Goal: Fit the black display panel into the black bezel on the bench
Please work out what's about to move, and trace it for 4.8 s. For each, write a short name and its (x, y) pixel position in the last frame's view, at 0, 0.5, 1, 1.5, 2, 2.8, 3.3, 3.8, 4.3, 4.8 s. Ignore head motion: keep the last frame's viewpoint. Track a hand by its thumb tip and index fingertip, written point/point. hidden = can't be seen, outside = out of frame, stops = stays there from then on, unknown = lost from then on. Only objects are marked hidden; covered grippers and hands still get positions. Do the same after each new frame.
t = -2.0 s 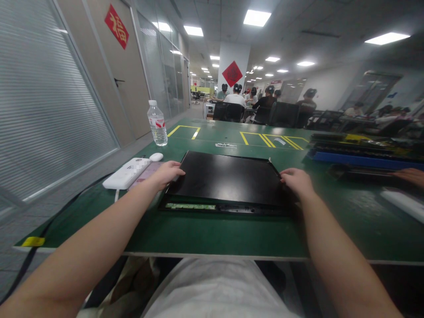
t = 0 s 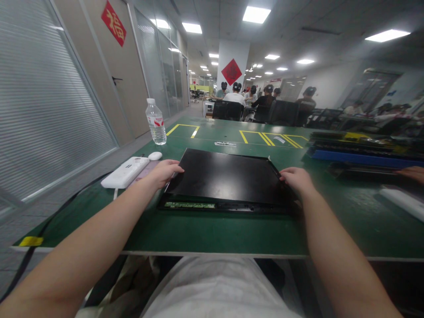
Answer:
left hand: (186, 172)/(184, 165) (187, 172)/(185, 165) (186, 171)/(185, 165) (186, 170)/(184, 164) (187, 169)/(184, 163) (185, 176)/(184, 171) (185, 176)/(184, 172) (192, 182)/(191, 167) (198, 201)/(206, 190) (197, 201)/(208, 192)

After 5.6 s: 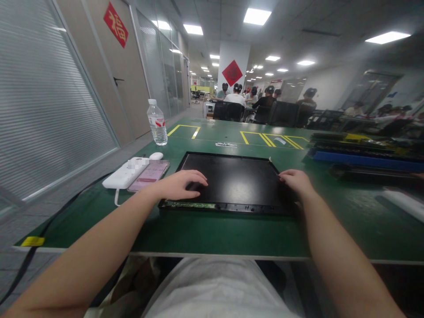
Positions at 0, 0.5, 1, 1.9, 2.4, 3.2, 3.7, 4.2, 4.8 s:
left hand: (199, 193)/(208, 188) (178, 177)/(185, 175) (174, 176)/(183, 175) (174, 175)/(184, 171) (173, 177)/(184, 172) (176, 175)/(184, 169) (191, 183)/(192, 170) (194, 201)/(203, 183) (195, 199)/(208, 186)

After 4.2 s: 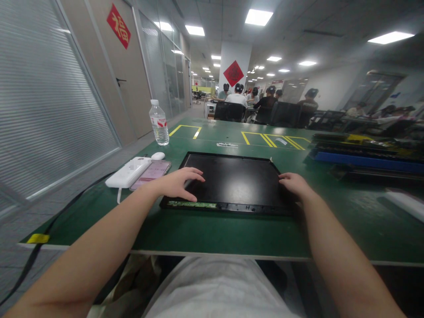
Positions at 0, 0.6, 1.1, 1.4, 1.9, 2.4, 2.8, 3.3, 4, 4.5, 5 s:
black display panel: (230, 179) (230, 179) (229, 178) (230, 178) (231, 178) (229, 175) (229, 174) (227, 175) (227, 175) (230, 165) (233, 158)
left hand: (195, 200)/(205, 183) (197, 198)/(209, 185) (190, 175)/(192, 168) (183, 174)/(188, 169) (179, 176)/(188, 165) (182, 170)/(186, 157) (187, 167)/(184, 158) (188, 170)/(189, 164) (193, 168)/(189, 167) (192, 158)/(189, 151) (177, 151)/(178, 146)
right hand: (280, 182)/(277, 179) (280, 182)/(278, 180) (285, 182)/(280, 180) (283, 184)/(279, 182) (286, 186)/(280, 181) (286, 185)/(280, 181) (285, 185)/(280, 182) (285, 185)/(279, 181) (284, 184)/(278, 181) (281, 170)/(280, 174) (290, 161)/(286, 161)

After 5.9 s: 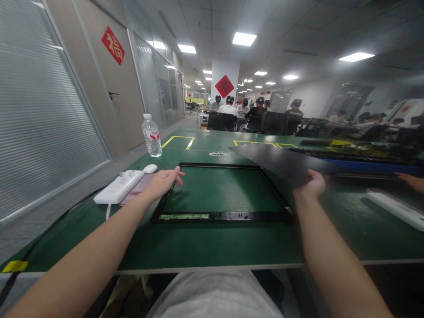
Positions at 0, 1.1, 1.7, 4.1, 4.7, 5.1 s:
black display panel: (291, 164) hidden (300, 173) (234, 168) (228, 165) (225, 178)
left hand: (184, 168)/(181, 185) (189, 195)/(189, 189) (189, 195)/(189, 189) (182, 172)/(178, 166) (182, 174)/(176, 168) (187, 179)/(179, 174)

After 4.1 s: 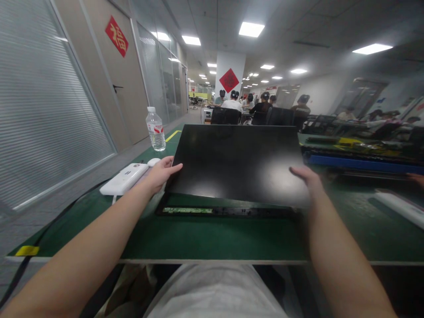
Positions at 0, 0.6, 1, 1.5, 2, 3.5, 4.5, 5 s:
black display panel: (238, 163) (232, 160) (229, 174) stops
left hand: (186, 166)/(182, 160) (186, 168)/(180, 162) (191, 173)/(183, 168) (190, 176)/(183, 168) stops

